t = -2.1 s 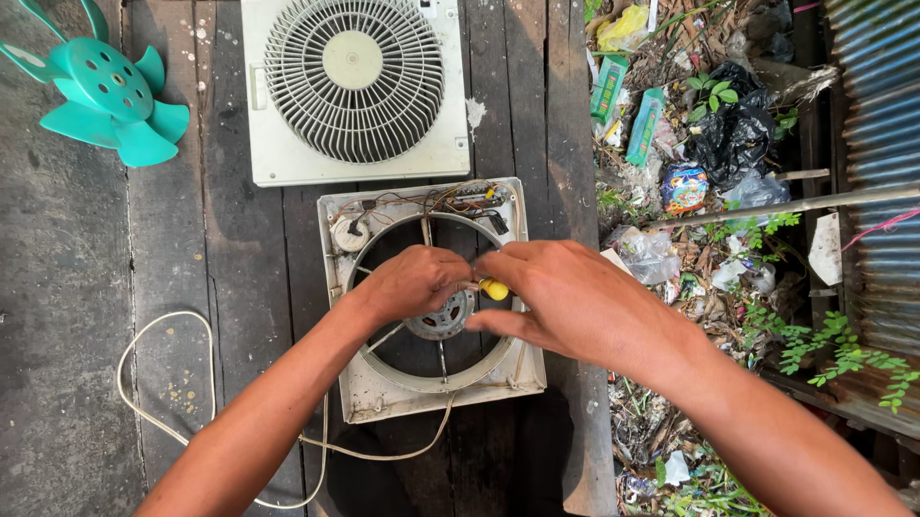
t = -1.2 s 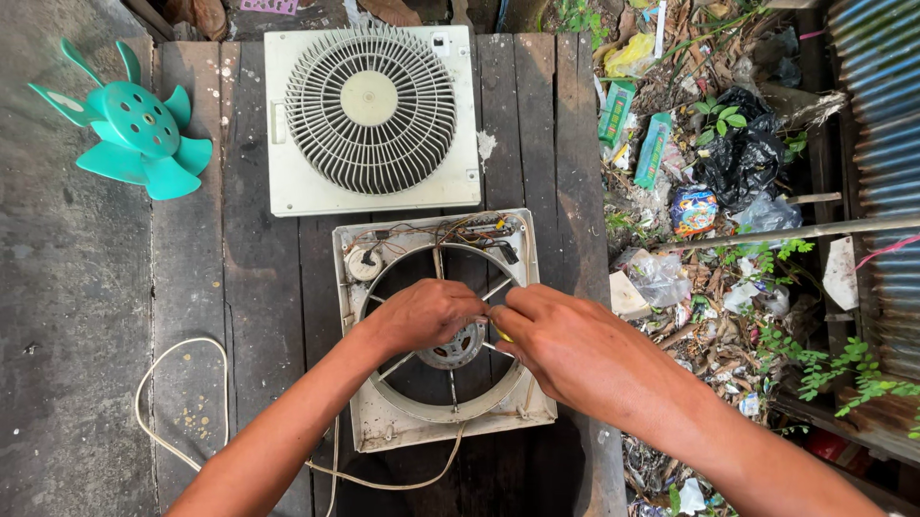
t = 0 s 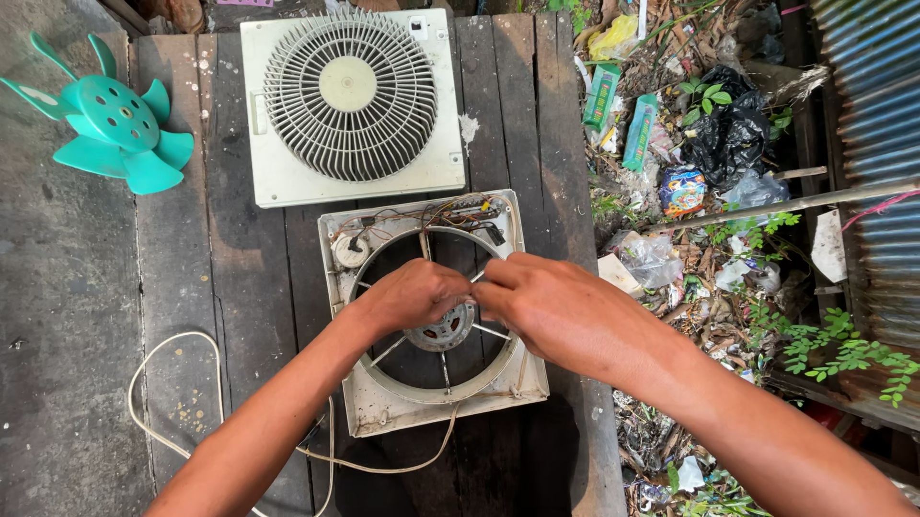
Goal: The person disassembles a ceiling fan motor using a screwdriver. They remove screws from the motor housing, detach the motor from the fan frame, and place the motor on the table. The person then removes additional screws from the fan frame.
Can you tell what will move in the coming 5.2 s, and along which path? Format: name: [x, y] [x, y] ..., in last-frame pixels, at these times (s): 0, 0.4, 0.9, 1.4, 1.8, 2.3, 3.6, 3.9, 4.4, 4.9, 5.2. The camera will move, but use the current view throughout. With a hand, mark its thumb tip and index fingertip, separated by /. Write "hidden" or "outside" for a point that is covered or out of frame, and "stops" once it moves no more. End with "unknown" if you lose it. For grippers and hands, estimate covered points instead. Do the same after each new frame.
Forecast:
yellow and black screwdriver: [486, 292] [483, 293] [502, 311] [503, 318] [480, 295] [492, 286] hidden [475, 287] [480, 285] [485, 284] [488, 283]
right hand: [491, 324]/[491, 306] [455, 321]/[454, 288] [463, 328]/[512, 318] [466, 348]/[514, 326] [456, 308]/[485, 292] [473, 316]/[477, 269] [475, 316]/[487, 301] [508, 328]/[473, 312] [496, 311]/[482, 296] [506, 316]/[477, 302] [484, 306]/[498, 285]

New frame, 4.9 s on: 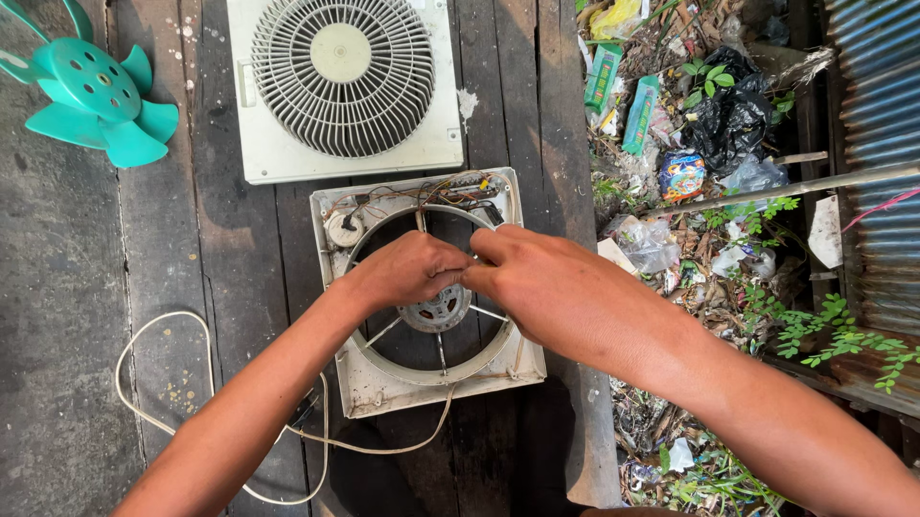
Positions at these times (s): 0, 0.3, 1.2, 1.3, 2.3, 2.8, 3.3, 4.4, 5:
right hand: [508, 299]/[478, 285] [485, 289]/[499, 267] [502, 292]/[469, 274] [479, 287]/[473, 256] [506, 300]/[482, 284] [512, 298]/[488, 279] [484, 293]/[477, 282] [498, 292]/[473, 271] [498, 295]/[461, 268]

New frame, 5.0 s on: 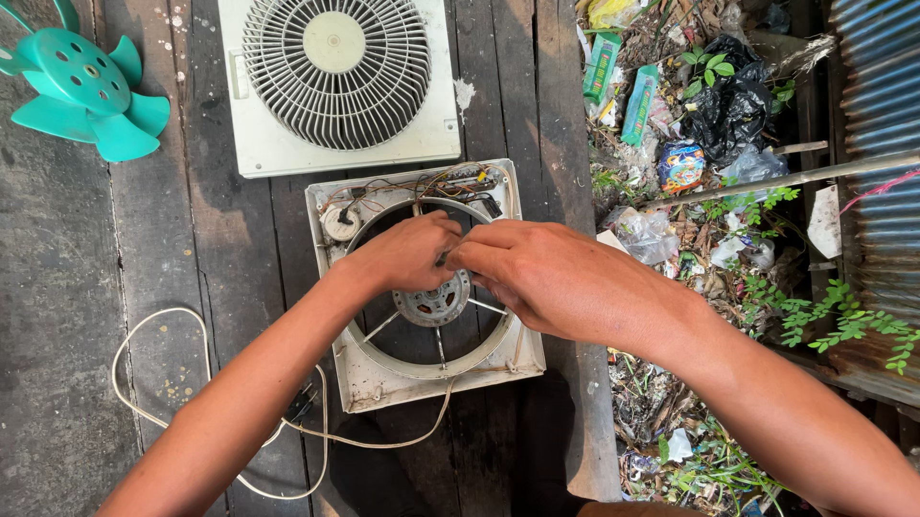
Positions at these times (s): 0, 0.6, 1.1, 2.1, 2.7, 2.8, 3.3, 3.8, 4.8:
yellow and black screwdriver: hidden hidden hidden [475, 250] [573, 241] [571, 246] [291, 253] outside [322, 120]
left hand: [452, 270]/[452, 261] [451, 264]/[450, 263] [459, 264]/[449, 268] [453, 267]/[457, 260] [396, 250]/[397, 237] [369, 246]/[371, 230] outside outside outside
right hand: [497, 289]/[459, 262] [489, 287]/[473, 263] [500, 281]/[482, 264] [512, 268]/[506, 242] [564, 258]/[577, 217] [571, 266]/[579, 233] [299, 271]/[283, 240] outside [346, 76]/[345, 39]

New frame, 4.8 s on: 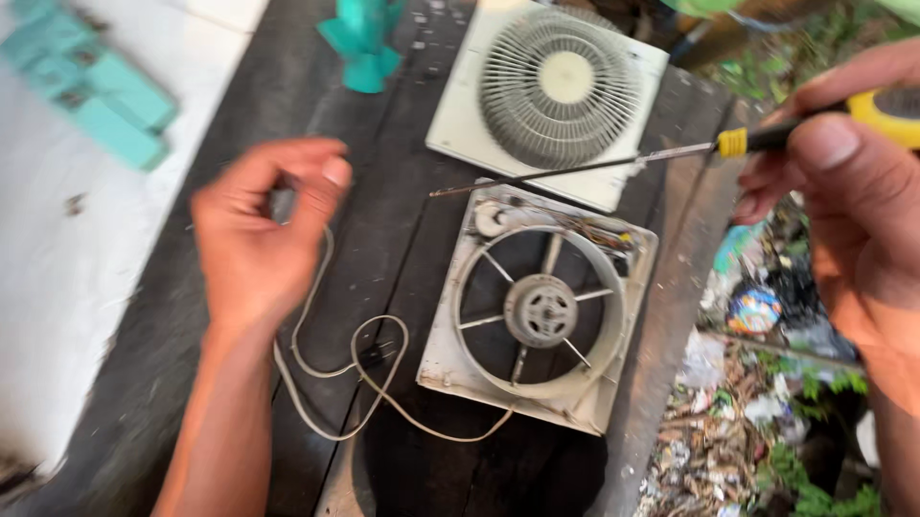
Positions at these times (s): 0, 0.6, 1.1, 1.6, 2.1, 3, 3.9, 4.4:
yellow and black screwdriver: [747, 141] [734, 313] [691, 296] [690, 324] [639, 403] [665, 378] [653, 368] [642, 367]
left hand: [336, 165]/[333, 155] [528, 292]/[529, 283] [516, 303]/[514, 295] [519, 317]/[517, 294] [534, 339]/[534, 331] [529, 358]/[545, 341] [531, 358]/[544, 342] [535, 354]/[542, 343]
right hand: [817, 125]/[811, 105] [717, 326]/[723, 296] [675, 303]/[682, 284] [676, 325]/[685, 308] [614, 404]/[634, 382] [653, 381]/[663, 365] [636, 368]/[650, 353] [623, 369]/[637, 353]

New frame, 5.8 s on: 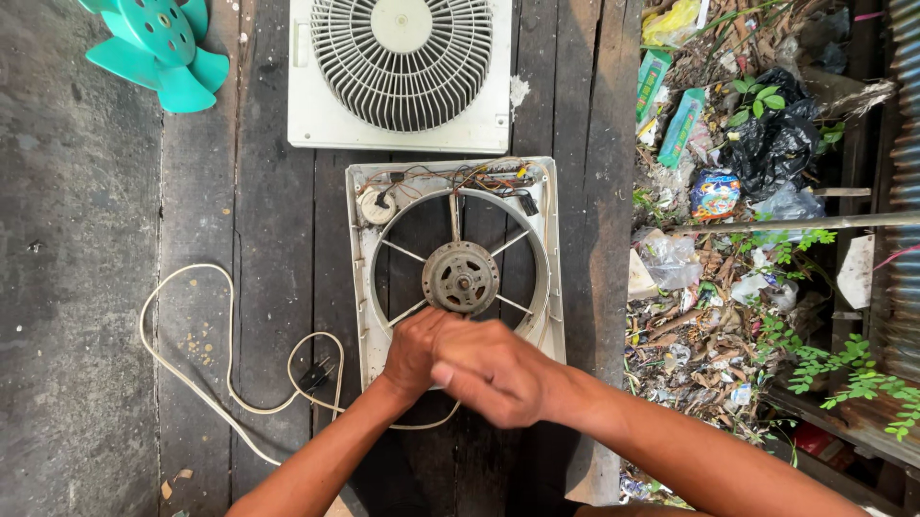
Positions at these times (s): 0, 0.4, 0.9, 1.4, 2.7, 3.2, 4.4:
left hand: [460, 332]/[455, 327] [471, 337]/[455, 329] [463, 335]/[454, 328] [473, 352]/[465, 336] [457, 330]/[454, 329] stops
right hand: [443, 369]/[475, 380] [430, 389]/[461, 359] [472, 383]/[470, 369] [440, 408]/[452, 368] [492, 384]/[471, 364] [500, 384]/[486, 374] [495, 385]/[473, 373]

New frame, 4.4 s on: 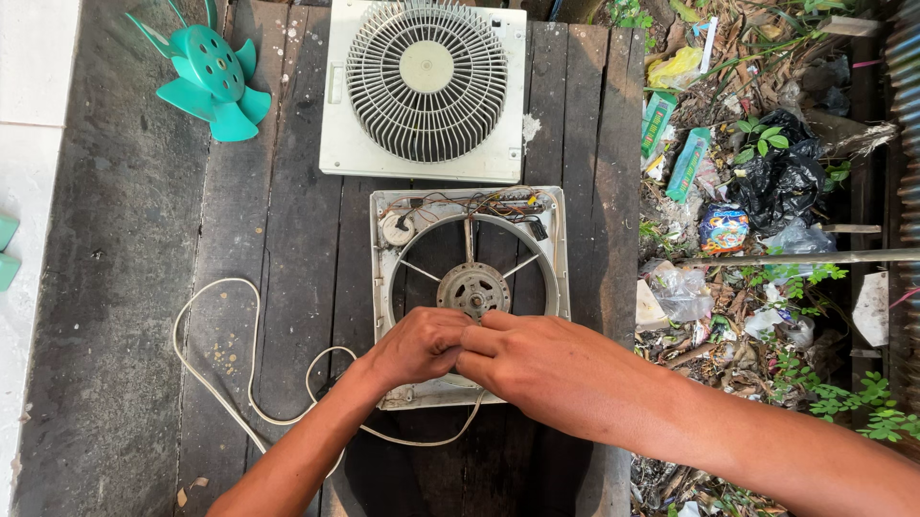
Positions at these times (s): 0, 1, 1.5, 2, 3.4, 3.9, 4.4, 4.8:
right hand: [504, 387]/[484, 374] [492, 373]/[495, 359] [498, 379]/[503, 363] [487, 381]/[500, 356] [514, 378]/[495, 366] [509, 372]/[498, 359] [488, 370]/[496, 354] [510, 376]/[501, 358]

